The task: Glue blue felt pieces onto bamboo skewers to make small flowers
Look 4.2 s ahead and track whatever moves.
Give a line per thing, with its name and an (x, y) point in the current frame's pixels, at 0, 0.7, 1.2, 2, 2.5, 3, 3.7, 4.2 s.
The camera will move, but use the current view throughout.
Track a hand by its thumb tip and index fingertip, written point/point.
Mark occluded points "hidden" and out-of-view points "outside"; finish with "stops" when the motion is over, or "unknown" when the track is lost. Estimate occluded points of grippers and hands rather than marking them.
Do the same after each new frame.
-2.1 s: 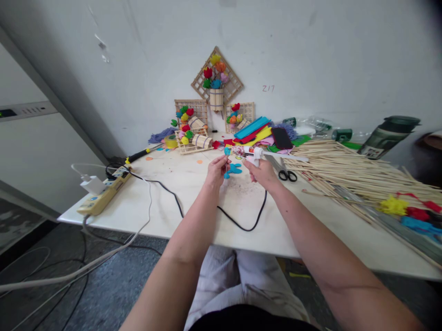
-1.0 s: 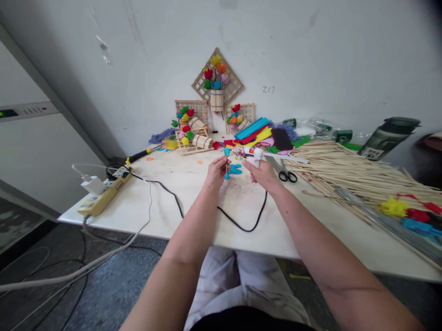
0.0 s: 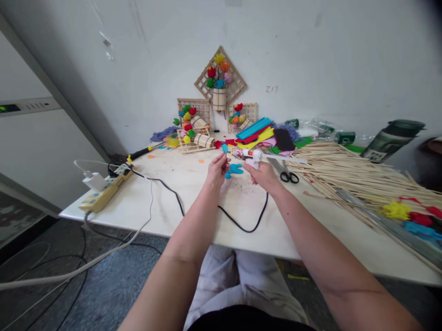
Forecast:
white hot glue gun: (250, 156) (250, 156) (252, 156) (221, 175) (206, 176) stops
bamboo skewer with blue flower bud: (225, 154) (228, 155) (220, 152) (208, 134) (224, 146) (223, 151) (238, 154) (242, 156)
blue felt petal: hidden hidden hidden hidden (231, 171) (237, 163) (248, 147) (245, 150)
left hand: (228, 156)/(226, 154) (230, 156)/(228, 156) (221, 153)/(220, 151) (206, 131)/(206, 129) (226, 142)/(225, 140) (224, 146)/(222, 146) (240, 155)/(237, 153) (245, 157)/(243, 156)
right hand: (243, 165)/(249, 175) (242, 165)/(248, 174) (244, 163)/(249, 170) (223, 176)/(221, 170) (229, 170)/(229, 173) unknown

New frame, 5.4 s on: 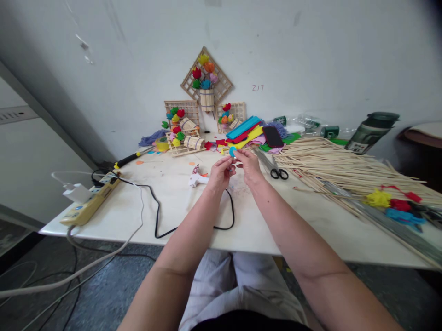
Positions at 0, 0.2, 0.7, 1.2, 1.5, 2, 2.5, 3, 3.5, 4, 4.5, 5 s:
bamboo skewer with blue flower bud: (232, 156) (234, 156) (237, 157) (236, 158) (237, 157) (237, 158) (236, 158) (236, 158) (221, 154) (217, 157) stops
left hand: (233, 159)/(233, 158) (235, 160)/(234, 158) (237, 161)/(236, 160) (238, 161)/(237, 161) (239, 161)/(238, 161) (240, 162)/(238, 162) (239, 160)/(238, 164) (241, 161)/(238, 165) (223, 154)/(220, 155) (211, 151)/(215, 153) (213, 152)/(214, 156) (210, 151)/(212, 155)
right hand: (234, 150)/(236, 153) (232, 150)/(235, 156) (233, 152)/(239, 158) (234, 150)/(239, 159) (233, 151)/(239, 159) (234, 152)/(240, 158) (235, 149)/(238, 154) (235, 147)/(236, 155) (223, 159)/(224, 165) (221, 167)/(223, 171) (221, 170)/(222, 173) (222, 170)/(223, 174)

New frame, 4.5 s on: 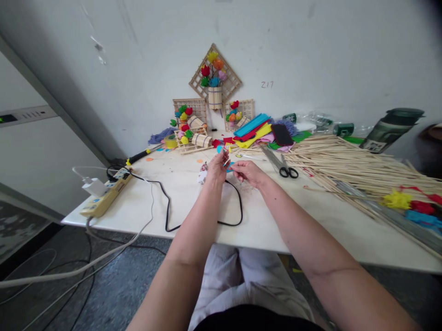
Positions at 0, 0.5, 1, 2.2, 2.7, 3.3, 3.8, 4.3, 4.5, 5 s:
left hand: (222, 149)/(223, 153) (219, 148)/(221, 152) (203, 148)/(223, 151) (233, 151)/(231, 158) (229, 149)/(228, 155) (226, 149)/(226, 154) (234, 151)/(232, 156) (232, 149)/(232, 156) (236, 153)/(232, 160) (230, 150)/(227, 156)

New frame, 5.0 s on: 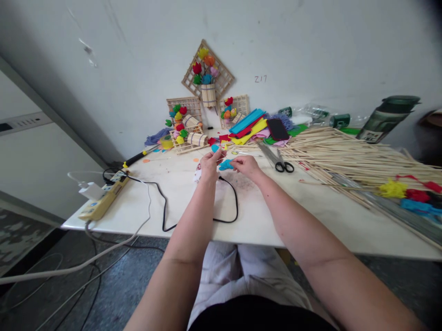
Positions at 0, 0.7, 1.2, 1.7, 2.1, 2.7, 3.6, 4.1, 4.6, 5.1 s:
bamboo skewer with blue flower bud: (217, 151) (215, 150) (210, 148) (209, 148) (210, 150) (219, 140) (212, 137) (233, 169) (204, 136) (187, 140)
left hand: (223, 147)/(221, 154) (219, 146)/(219, 153) (214, 145)/(214, 152) (213, 144)/(214, 150) (208, 144)/(211, 150) (228, 151)/(227, 155) (220, 148)/(219, 154) (241, 163)/(237, 168) (213, 147)/(213, 151) (193, 152)/(193, 153)
right hand: (230, 163)/(230, 167) (230, 167)/(230, 169) (230, 169)/(231, 170) (229, 170)/(232, 173) (230, 170)/(232, 174) (225, 163)/(228, 169) (243, 148)/(245, 154) (240, 149)/(236, 151) (262, 143)/(259, 149) (271, 147)/(268, 151)

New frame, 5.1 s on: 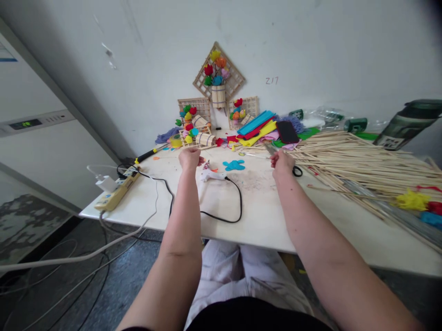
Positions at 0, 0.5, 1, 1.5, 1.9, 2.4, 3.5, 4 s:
bamboo skewer with blue flower bud: (195, 140) (196, 153) (196, 163) (196, 166) stops
left hand: (201, 151)/(201, 152) (194, 169)/(193, 168) (199, 170)/(194, 164) (202, 164)/(199, 159) (224, 161)/(225, 159) (231, 160)/(231, 160) (240, 163)/(237, 163) (238, 160)/(235, 156)
right hand: (279, 149)/(276, 154) (250, 162)/(249, 164) (244, 167)/(240, 165) (242, 169)/(241, 170) (242, 168)/(242, 169) (245, 163)/(244, 165) (239, 160)/(241, 162) (242, 160)/(240, 158)

